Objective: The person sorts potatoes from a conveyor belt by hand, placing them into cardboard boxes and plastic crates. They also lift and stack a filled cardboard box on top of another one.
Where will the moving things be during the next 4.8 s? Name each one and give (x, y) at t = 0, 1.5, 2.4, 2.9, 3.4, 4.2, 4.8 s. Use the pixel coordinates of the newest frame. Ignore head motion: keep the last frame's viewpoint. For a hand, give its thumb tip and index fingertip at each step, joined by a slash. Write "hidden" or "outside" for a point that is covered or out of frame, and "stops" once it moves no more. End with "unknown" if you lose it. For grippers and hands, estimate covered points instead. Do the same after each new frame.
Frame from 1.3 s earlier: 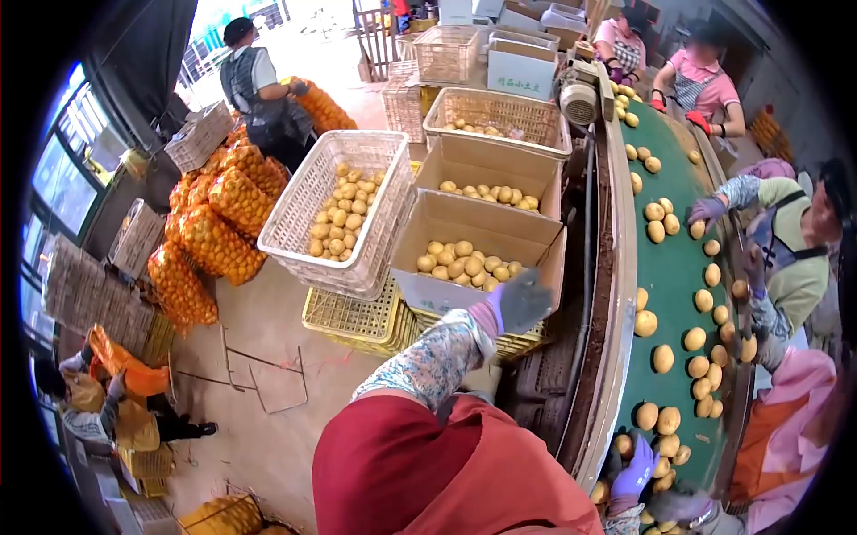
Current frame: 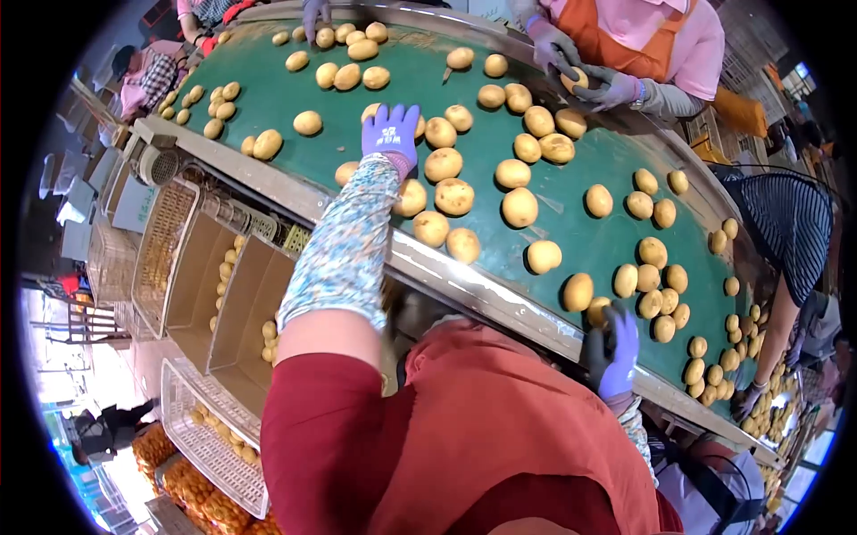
yellow potato: (375, 116) (268, 529) hidden hidden hidden hidden hidden
yellow potato: hidden hidden (671, 369) (662, 384) (712, 381) (718, 413) (696, 486)
yellow potato: hidden hidden (714, 326) (673, 302) (714, 397) (720, 434) (701, 499)
yellow potato: hidden hidden hidden hidden hidden (725, 403) (734, 419)
left hand: (409, 134)/(415, 107) (254, 511)/(246, 492) (677, 377)/(669, 351) (652, 387)/(676, 369) (710, 391)/(718, 381) (715, 419)/(731, 410) (693, 495)/(703, 473)
right hand: (601, 333)/(611, 308) (538, 451)/(515, 433) (717, 406)/(731, 393) (667, 313)/(667, 284) (748, 381)/(758, 361) (720, 415)/(728, 397) (732, 427)/(738, 407)

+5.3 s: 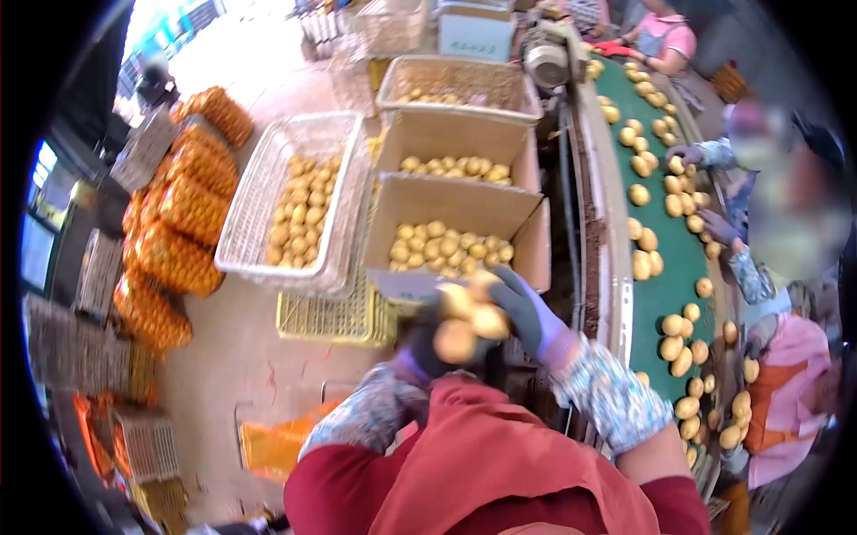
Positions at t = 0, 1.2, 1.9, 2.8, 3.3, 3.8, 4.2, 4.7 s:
yellow potato: hidden (611, 507) (611, 507) (600, 518) (533, 523) hidden hidden hidden
left hand: (471, 307)/(490, 296) (615, 507)/(638, 487) outside outside outside outside outside outside
right hand: (487, 293)/(481, 278) outside outside outside outside outside unknown

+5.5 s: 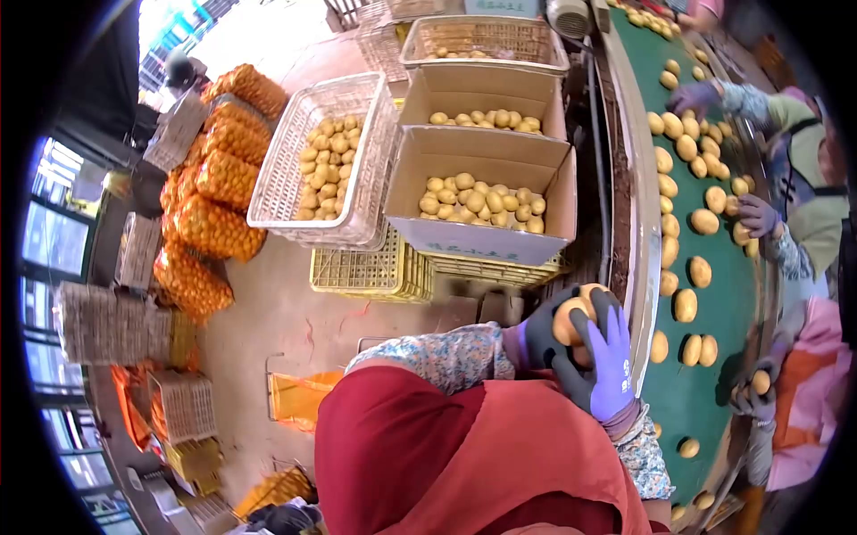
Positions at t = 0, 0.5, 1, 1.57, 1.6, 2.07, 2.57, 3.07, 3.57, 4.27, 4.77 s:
yellow potato: hidden hidden (629, 487) (637, 506) (639, 513) (629, 512) (595, 534) outside hidden hidden hidden
yellow potato: hidden hidden (655, 515) (655, 515) (655, 515) (630, 515) outside outside hidden hidden hidden
yellow potato: hidden hidden hidden hidden hidden hidden hidden hidden outside (449, 490) hidden
left hand: (604, 322)/(611, 335) (374, 192)/(364, 177) (661, 447)/(686, 426) (642, 512)/(648, 506) (647, 516)/(650, 512) (634, 502)/(640, 512) outside outside outside (491, 494)/(497, 469) outside
right hand: (562, 357)/(574, 314) (610, 427)/(633, 405) (616, 532)/(631, 531) outside outside (623, 525)/(646, 517) outside outside outside outside outside

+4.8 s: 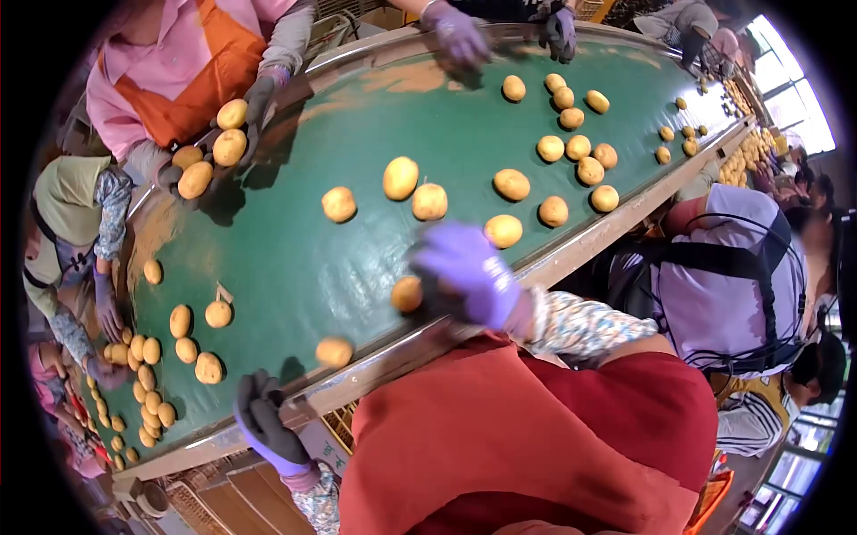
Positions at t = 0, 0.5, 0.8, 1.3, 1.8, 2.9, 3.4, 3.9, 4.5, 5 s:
large tan potato: hidden hidden hidden hidden hidden (387, 261) (357, 266) (363, 279) (372, 296) (360, 296)
yellow potato: hidden hidden hidden hidden hidden hidden hidden (392, 340) (342, 281) (297, 325)
left hand: (251, 403)/(243, 377) (422, 342)/(417, 309) (332, 354)/(307, 333) (388, 355)/(362, 331) (378, 353)/(347, 327) (225, 411)/(205, 406) (391, 312)/(371, 272) (314, 264)/(308, 234) (393, 305)/(351, 266) (379, 305)/(342, 270)
right hand: (434, 283)/(420, 265) (544, 202)/(546, 175) (542, 186)/(540, 186) (416, 328)/(385, 310) (404, 341)/(370, 324) (427, 261)/(406, 241) (427, 303)/(406, 282) (448, 308)/(413, 286) (431, 277)/(412, 260) (425, 291)/(398, 269)

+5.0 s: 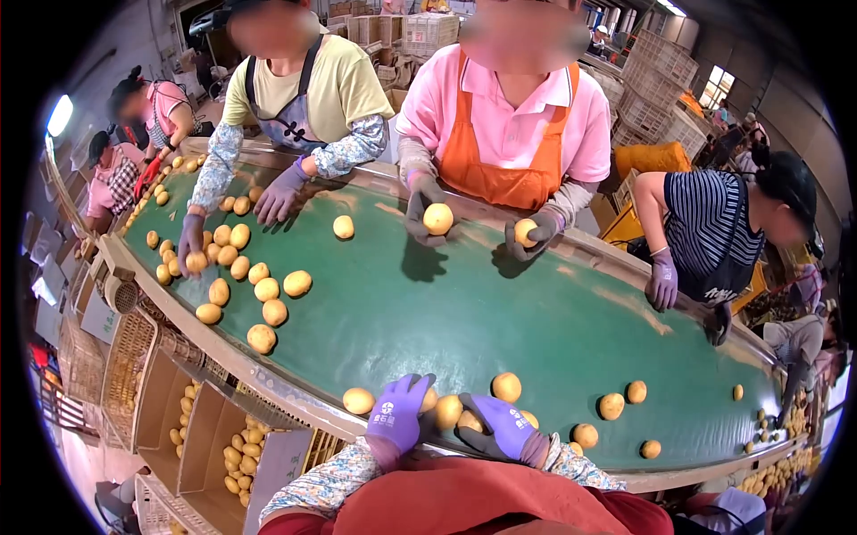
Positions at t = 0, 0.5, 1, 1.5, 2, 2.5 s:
large tan potato: (424, 399) (422, 395) (420, 392) (409, 397) (310, 371) (327, 394)
left hand: (432, 413)/(432, 380) (429, 400)/(422, 371) (427, 405)/(420, 377) (423, 409)/(409, 375) (292, 367)/(323, 352) (327, 403)/(339, 389)
right hand: (466, 429)/(463, 408) (462, 439)/(453, 414) (469, 434)/(463, 411) (470, 427)/(468, 397) (514, 376)/(514, 357) (420, 368)/(410, 334)

